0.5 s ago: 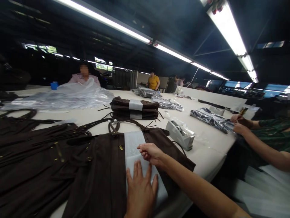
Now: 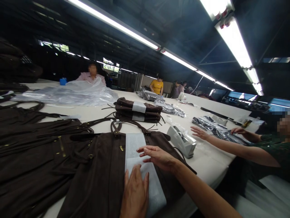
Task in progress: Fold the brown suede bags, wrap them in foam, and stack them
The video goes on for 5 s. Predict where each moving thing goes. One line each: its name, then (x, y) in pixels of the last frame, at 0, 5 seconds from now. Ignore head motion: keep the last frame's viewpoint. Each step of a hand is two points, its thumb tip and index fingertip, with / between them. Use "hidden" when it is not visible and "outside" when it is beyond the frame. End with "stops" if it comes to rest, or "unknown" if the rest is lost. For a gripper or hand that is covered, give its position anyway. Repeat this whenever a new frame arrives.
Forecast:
right hand: (144, 151)/(138, 152) (193, 136)/(194, 139)

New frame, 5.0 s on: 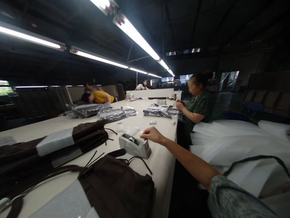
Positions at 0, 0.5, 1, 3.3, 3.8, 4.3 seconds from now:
piece of clear tape: (140, 137) (149, 143) (134, 161) hidden hidden hidden
piece of clear tape: hidden hidden hidden (138, 140) (148, 144) (100, 186)
right hand: (140, 137)/(142, 138) (149, 143)/(150, 146) (133, 163)/(134, 163) (139, 140)/(141, 140) (150, 144)/(151, 147) (100, 191)/(104, 185)

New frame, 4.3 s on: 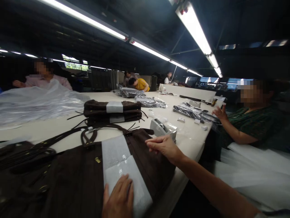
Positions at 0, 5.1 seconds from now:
right hand: (147, 144)/(146, 143) (163, 159)/(158, 154)

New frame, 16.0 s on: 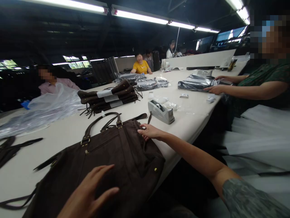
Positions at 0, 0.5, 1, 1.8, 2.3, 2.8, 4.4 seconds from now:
brown suede bag: (104, 170) (105, 186) (104, 186) (88, 155) (101, 151) (105, 154) (95, 157)
left hand: (110, 187)/(110, 168) outside outside (71, 189)/(70, 190) unknown
right hand: (137, 130)/(138, 128) (155, 182)/(144, 155) (153, 175)/(162, 167) (113, 115)/(131, 116) (142, 111)/(148, 107) (129, 156)/(112, 128) (134, 147)/(133, 148)

